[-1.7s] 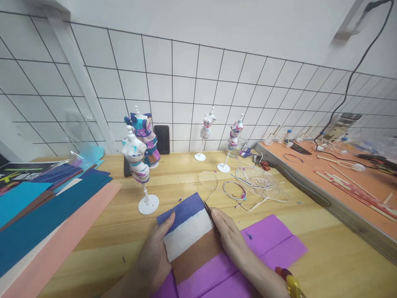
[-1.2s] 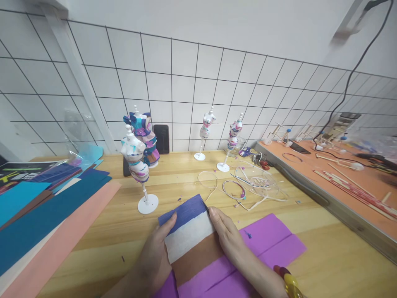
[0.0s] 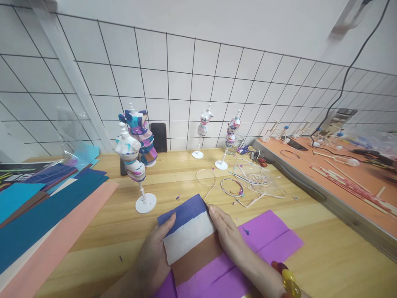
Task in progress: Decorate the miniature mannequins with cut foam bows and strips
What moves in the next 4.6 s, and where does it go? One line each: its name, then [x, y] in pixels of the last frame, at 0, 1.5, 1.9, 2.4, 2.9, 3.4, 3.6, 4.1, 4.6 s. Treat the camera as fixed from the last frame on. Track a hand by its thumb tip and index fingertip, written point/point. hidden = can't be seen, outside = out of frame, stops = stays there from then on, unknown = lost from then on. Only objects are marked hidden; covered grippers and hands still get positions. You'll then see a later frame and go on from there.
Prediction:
multicolored striped sheet: [192, 248] [196, 251] [193, 247] [199, 254] [212, 225] [185, 220] [183, 206] [186, 218] [187, 221]
black and yellow snips: [208, 209] [208, 206] [222, 196] [227, 204] stops
left hand: [181, 214]/[184, 205] [183, 216]/[184, 203] [181, 214]/[183, 204] [183, 214]/[191, 203] [202, 256]/[207, 254] [161, 221]/[162, 221] [152, 199]/[152, 200] [158, 212]/[152, 221] [158, 220]/[159, 212]
right hand: [209, 205]/[198, 215] [209, 204]/[208, 220] [219, 198]/[216, 194] [212, 210]/[201, 217] [229, 192]/[225, 189] [217, 200]/[218, 198] [224, 197]/[224, 195] [219, 204]/[220, 211] [215, 208]/[214, 199]

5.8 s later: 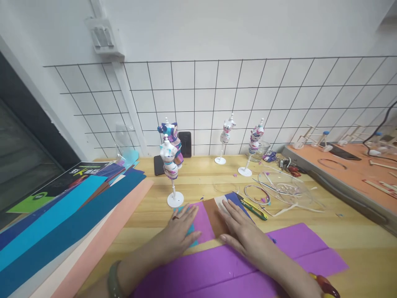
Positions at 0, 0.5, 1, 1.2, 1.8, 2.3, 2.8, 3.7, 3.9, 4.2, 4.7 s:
black and yellow snips: [252, 209] [252, 209] [252, 209] [252, 209] [252, 209] [252, 209] [252, 209] [254, 198] [252, 201] [251, 203] [227, 213]
white miniature mannequin with teal and blue scraps: [169, 161] [169, 161] [169, 161] [169, 161] [169, 161] [169, 161] [172, 163] [193, 175] [196, 182] [199, 185] [206, 186]
left hand: [200, 234]/[199, 210] [179, 240]/[183, 246] [177, 214]/[174, 211] [175, 215]/[175, 218] [177, 213]/[177, 207] [172, 198]/[171, 196] [177, 181]/[175, 180] [201, 198]/[201, 201] [204, 203]/[203, 208] [205, 205]/[206, 209] [215, 210]/[215, 214]
right hand: [222, 238]/[217, 211] [215, 249]/[210, 245] [214, 247]/[208, 243] [214, 247]/[209, 243] [214, 244]/[208, 239] [214, 246]/[209, 242] [213, 243]/[207, 240] [261, 205]/[256, 199] [257, 201]/[252, 201] [244, 204]/[245, 203] [225, 219]/[224, 215]

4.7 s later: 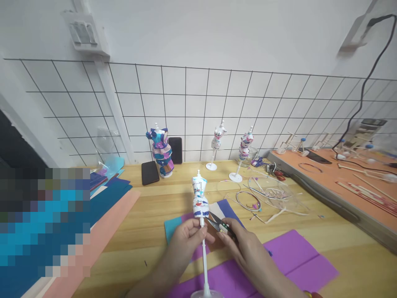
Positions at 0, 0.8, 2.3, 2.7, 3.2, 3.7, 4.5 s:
black and yellow snips: [222, 226] [223, 230] [215, 226] [235, 207] [253, 225] stops
white miniature mannequin with teal and blue scraps: [200, 199] [199, 202] [198, 204] [190, 193] [211, 197] [219, 204] [229, 216]
left hand: [210, 225]/[210, 228] [214, 230]/[212, 233] [220, 234]/[214, 239] [206, 215]/[203, 219] [211, 229]/[213, 228] [215, 234]/[221, 245] [206, 226]/[214, 230]
right hand: [221, 232]/[219, 227] [220, 235]/[217, 231] [215, 230]/[211, 233] [234, 213]/[235, 211] [227, 223]/[226, 226] [223, 224]/[225, 236] [218, 230]/[215, 225]

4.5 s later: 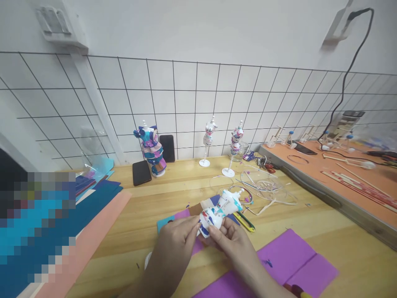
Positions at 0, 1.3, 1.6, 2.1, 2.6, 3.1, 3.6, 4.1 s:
left hand: [197, 224]/[206, 227] [193, 224]/[198, 232] [196, 221]/[201, 225] [192, 218]/[194, 230] [197, 219]/[202, 226] [193, 218]/[196, 233] [193, 214]/[191, 224] [190, 211]/[201, 227]
right hand: [209, 227]/[207, 222] [209, 228]/[208, 226] [210, 227]/[207, 223] [207, 231]/[206, 228] [209, 228]/[207, 224] [207, 232]/[205, 227] [213, 234]/[204, 227] [219, 230]/[206, 222]

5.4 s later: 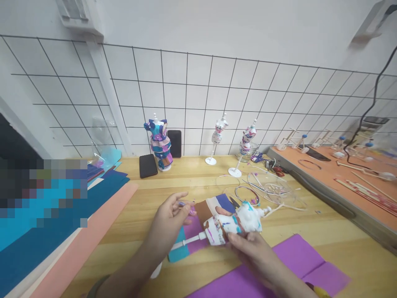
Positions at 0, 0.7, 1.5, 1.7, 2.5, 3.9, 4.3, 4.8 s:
white miniature mannequin with teal and blue scraps: [233, 225] [232, 221] [236, 227] [232, 220] [226, 219] [226, 220] stops
small blue-purple scrap strip: [182, 204] [185, 210] [189, 218] [197, 227] hidden hidden hidden [190, 204]
left hand: [191, 203]/[191, 198] [209, 228]/[212, 239] [203, 220]/[203, 220] [209, 234]/[209, 225] [193, 233]/[199, 243] [190, 213]/[197, 221] [204, 221]/[208, 235] [193, 209]/[199, 210]
right hand: [228, 232]/[214, 220] [222, 224]/[214, 220] [235, 239]/[225, 220] [231, 230]/[223, 218] [219, 228]/[221, 230] [218, 228]/[219, 228] [217, 230]/[217, 225] [221, 229]/[218, 232]

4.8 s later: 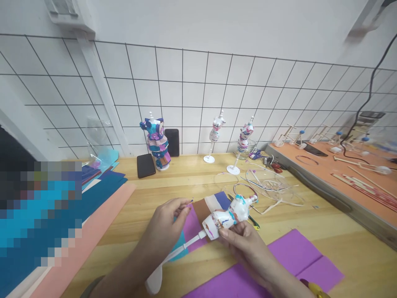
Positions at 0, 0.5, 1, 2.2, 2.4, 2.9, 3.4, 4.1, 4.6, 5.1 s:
small blue-purple scrap strip: [188, 203] [188, 211] [188, 220] hidden hidden hidden hidden hidden [150, 199] [150, 199]
left hand: [190, 208]/[196, 209] [204, 226]/[205, 237] [193, 214]/[199, 206] [165, 198]/[170, 193] [160, 194]/[163, 196] [149, 201]/[154, 206] [154, 207]/[159, 209] [147, 204]/[154, 206] [148, 191]/[150, 182] [218, 255]/[212, 258]
right hand: [219, 228]/[216, 230] [218, 229]/[218, 233] [225, 216]/[220, 211] [221, 220]/[217, 216] [221, 220]/[216, 215] [221, 221]/[216, 216] [221, 222]/[216, 217] [220, 222]/[218, 219] [221, 220]/[217, 216] [225, 221]/[216, 220]

